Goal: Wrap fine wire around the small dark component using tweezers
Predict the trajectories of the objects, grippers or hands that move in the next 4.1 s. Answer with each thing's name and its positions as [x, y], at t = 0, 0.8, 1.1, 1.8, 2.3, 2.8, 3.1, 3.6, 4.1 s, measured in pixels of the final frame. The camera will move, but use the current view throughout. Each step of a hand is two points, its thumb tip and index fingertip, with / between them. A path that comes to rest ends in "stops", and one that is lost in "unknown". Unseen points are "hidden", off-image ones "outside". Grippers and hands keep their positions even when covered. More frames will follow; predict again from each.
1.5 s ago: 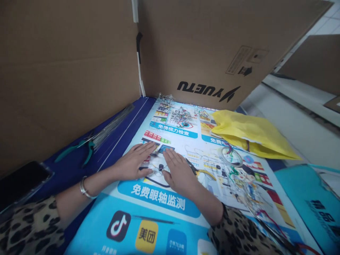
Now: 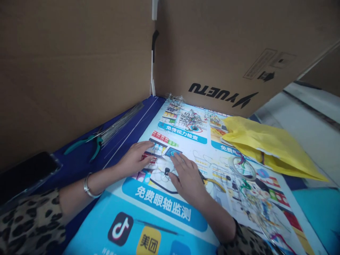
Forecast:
yellow-handled pliers: [208, 181] [197, 168] [198, 171] hidden hidden [191, 194] stops
looped fine silver wire: [161, 164] [170, 170] [175, 172] hidden hidden hidden [176, 142] stops
left hand: [152, 157]/[155, 146] [154, 166]/[163, 160] [168, 185]/[180, 166] [176, 169]/[184, 157] [177, 162]/[185, 153] [176, 158]/[182, 150] [176, 158]/[182, 153] [176, 160]/[181, 160] [175, 157]/[183, 157]
right hand: [172, 173]/[171, 158] [195, 176]/[190, 168] [200, 179]/[191, 167] [190, 184]/[183, 175] [183, 191]/[180, 188] [210, 166]/[203, 153] [205, 172]/[195, 162] [198, 167]/[193, 157] [197, 183]/[192, 171]

